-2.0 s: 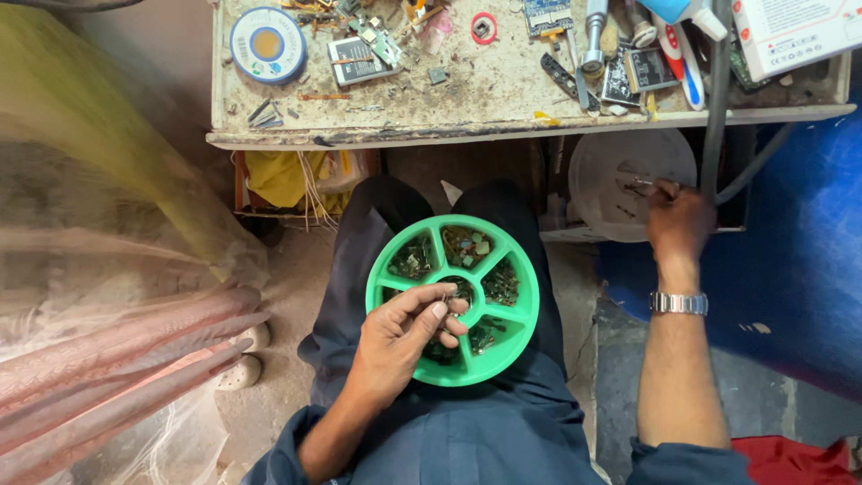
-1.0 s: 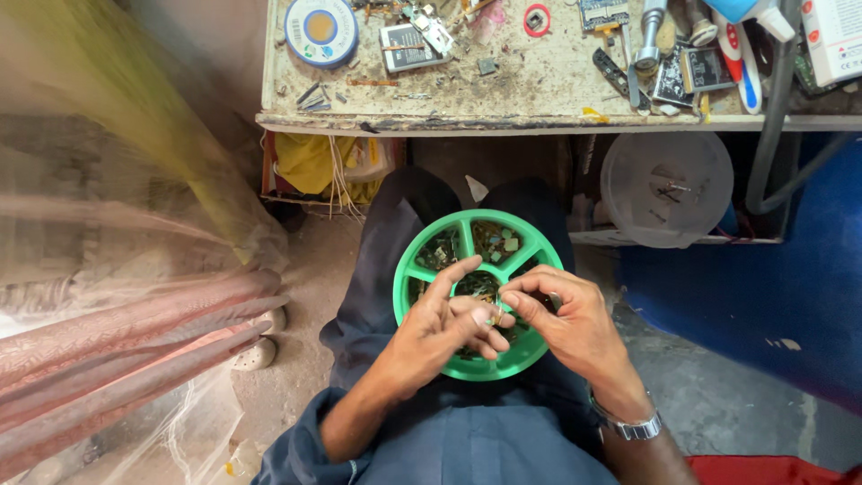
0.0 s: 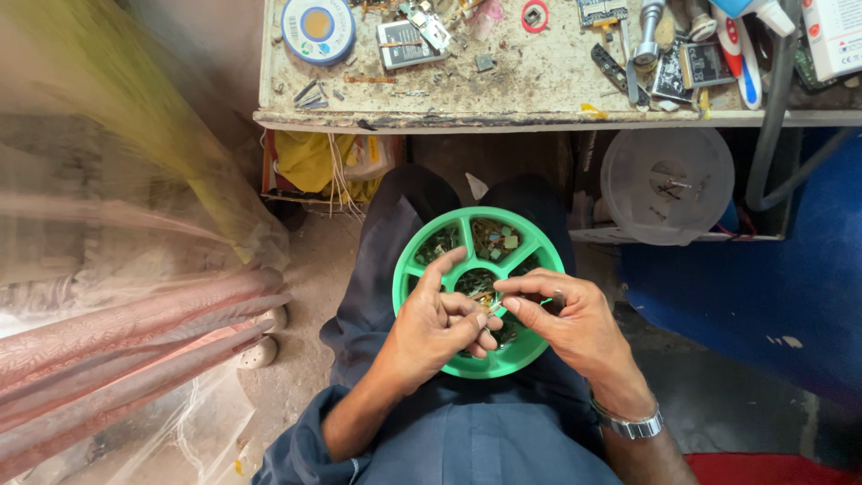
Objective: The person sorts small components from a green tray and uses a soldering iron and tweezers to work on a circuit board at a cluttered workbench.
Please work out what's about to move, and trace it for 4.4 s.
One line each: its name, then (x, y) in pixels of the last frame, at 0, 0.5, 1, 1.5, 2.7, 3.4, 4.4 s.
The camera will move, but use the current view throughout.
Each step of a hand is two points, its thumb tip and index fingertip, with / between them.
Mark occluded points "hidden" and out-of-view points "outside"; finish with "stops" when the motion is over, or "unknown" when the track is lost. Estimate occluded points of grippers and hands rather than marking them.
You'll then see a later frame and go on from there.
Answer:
metal tweezers: hidden (569, 299) (717, 242) hidden (597, 289) hidden hidden
left hand: (481, 316)/(462, 253) (470, 319)/(458, 252) (453, 307)/(448, 262) (455, 304)/(455, 274) (452, 302)/(452, 280) (460, 304)/(464, 280) (457, 300)/(472, 298)
right hand: (510, 305)/(501, 289) (517, 301)/(509, 288) (668, 224)/(678, 205) (695, 186)/(698, 175) (497, 306)/(501, 295) (504, 304)/(505, 296) (490, 306)/(487, 288)

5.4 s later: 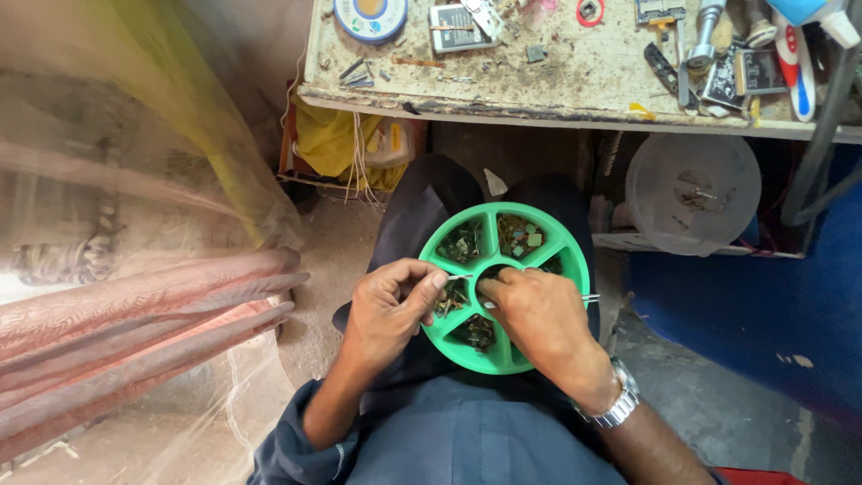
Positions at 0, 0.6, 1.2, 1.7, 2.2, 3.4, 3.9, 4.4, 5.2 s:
metal tweezers: (589, 298) (576, 293) (583, 290) (579, 294) (585, 293) (575, 295) (564, 329) (560, 329) (575, 303)
short silver metal strip: (457, 278) (483, 289) (490, 298) (491, 294) (494, 295) (496, 295) (489, 291) (489, 291) (497, 299)
left hand: (439, 279)/(444, 282) (468, 290)/(468, 294) (479, 299)/(480, 302) (475, 294)/(476, 298) (476, 293)/(478, 298) (480, 296)/(480, 300) (468, 289)/(472, 294) (469, 290)/(471, 294) (476, 299)/(476, 303)
right hand: (491, 306)/(482, 293) (524, 299)/(519, 298) (531, 296)/(534, 292) (524, 302)/(525, 256) (532, 296)/(520, 282) (526, 301)/(511, 289) (534, 305)/(513, 293) (526, 301)/(509, 297) (526, 304)/(515, 298)

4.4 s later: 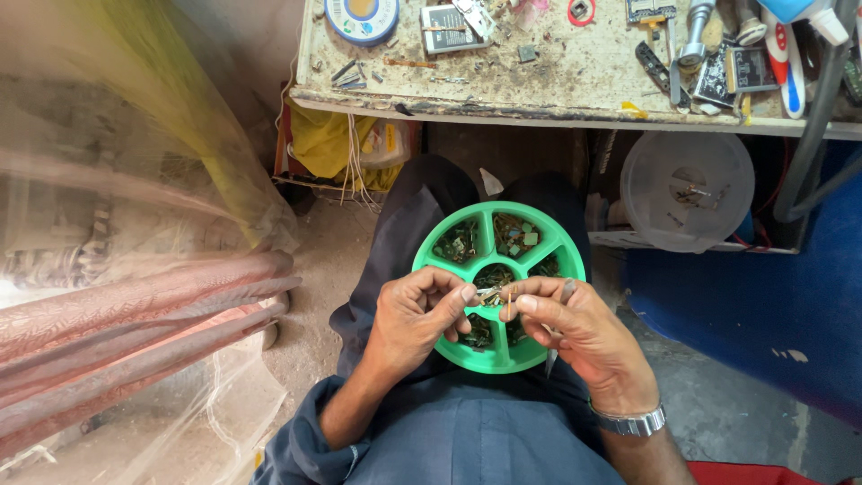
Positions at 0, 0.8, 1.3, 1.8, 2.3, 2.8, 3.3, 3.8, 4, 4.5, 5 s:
metal tweezers: (559, 327) (574, 302) (580, 300) (718, 280) (685, 287) (649, 293) (609, 301) (600, 290) hidden hidden hidden
short silver metal strip: (488, 291) (495, 299) (500, 302) (683, 221) (701, 196) hidden hidden hidden hidden hidden hidden
left hand: (467, 289)/(469, 294) (474, 299)/(474, 303) (475, 298)/(484, 306) (440, 290)/(452, 297) (444, 288)/(453, 298) (465, 294)/(458, 285) (465, 297)/(460, 285) (452, 295)/(451, 284) (459, 297)/(456, 285) (489, 301)/(490, 286) (481, 291)/(478, 285)
right hand: (525, 301)/(508, 296) (524, 303)/(514, 297) (526, 300)/(517, 293) (699, 228)/(704, 224) (699, 182)/(706, 179) (715, 197)/(716, 207) (512, 312)/(499, 284) (506, 298)/(504, 293) stops

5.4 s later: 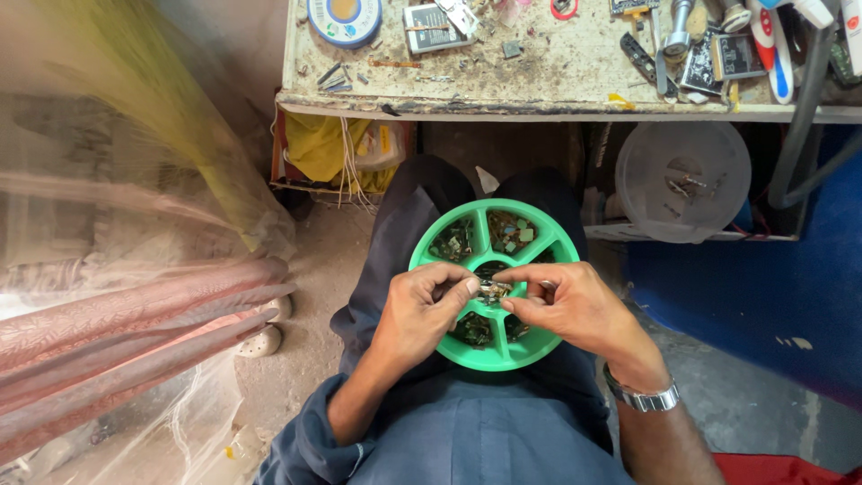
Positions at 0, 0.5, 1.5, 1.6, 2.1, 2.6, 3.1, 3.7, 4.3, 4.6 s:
metal tweezers: hidden (560, 289) (574, 290) (572, 286) (564, 263) (571, 255) (574, 253) (574, 88) (615, 89) (713, 210)
thin silver and black metal strip: (490, 283) (495, 283) (502, 284) (499, 282) (479, 261) (480, 255) (481, 254) (468, 100) (492, 73) (492, 73)
left hand: (472, 282)/(474, 286) (478, 290)/(480, 291) (482, 294)/(481, 274) (478, 291)/(477, 274) (462, 271)/(457, 254) (456, 263)/(453, 248) (462, 268)/(455, 250) (404, 153)/(388, 123) (407, 237)/(397, 218) (373, 255)/(365, 236)
right hand: (507, 304)/(497, 282) (518, 290)/(507, 286) (528, 293)/(519, 284) (527, 290)/(518, 282) (511, 270)/(500, 262) (512, 268)/(499, 253) (514, 263)/(503, 249) (509, 94)/(507, 79) (556, 83)/(560, 54) (658, 199)/(657, 187)

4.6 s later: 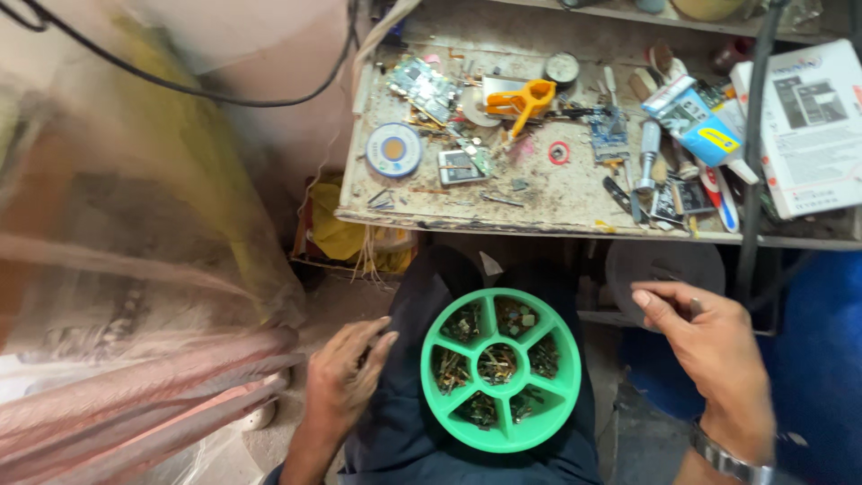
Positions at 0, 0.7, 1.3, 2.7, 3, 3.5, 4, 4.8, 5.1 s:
metal tweezers: (694, 309) hidden hidden hidden hidden hidden hidden hidden (681, 364)
left hand: (390, 339)/(384, 321) (388, 358)/(380, 337) (390, 363)/(382, 340) (426, 366)/(418, 345) stops
right hand: (645, 296)/(643, 285) (646, 296)/(671, 259) (664, 277)/(669, 269) (509, 379)/(507, 366) (516, 388)/(501, 364) (696, 281)/(706, 292) (681, 258)/(696, 261) (515, 387)/(511, 366) (640, 333)/(638, 339)

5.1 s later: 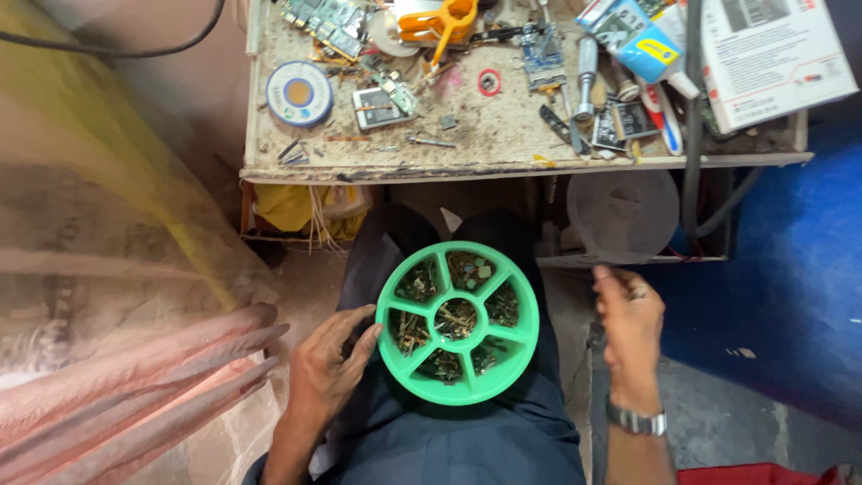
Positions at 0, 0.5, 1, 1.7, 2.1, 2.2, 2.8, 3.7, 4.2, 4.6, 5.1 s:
green round compartment tray: (457, 321) (457, 321) (459, 322) (460, 305) (469, 276) (495, 248) hidden hidden hidden hidden hidden
translucent round plastic lid: (622, 210) (622, 213) (517, 305) (460, 298) (469, 270) (496, 236) hidden hidden hidden hidden hidden
metal tweezers: (634, 294) (603, 303) hidden hidden hidden hidden hidden (551, 280) (546, 10) (552, 31) (552, 31)
left hand: (377, 329)/(368, 307) (384, 322)/(380, 303) (386, 314)/(388, 301) (392, 278)/(387, 287) (396, 248)/(396, 252) (386, 243)/(403, 237) (401, 286)/(395, 278) (395, 284)/(389, 275) (376, 269)/(365, 255) (370, 196)/(367, 168) (385, 170)/(386, 160)
right hand: (595, 268)/(594, 275) (629, 232)/(623, 243) (581, 327)/(569, 326) (529, 300)/(530, 297) (542, 277)/(538, 262) (559, 244)/(555, 233) (585, 66)/(581, 53) (545, 283)/(527, 252) (555, 52)/(561, 41) (464, 157)/(465, 143) (452, 161)/(449, 138)

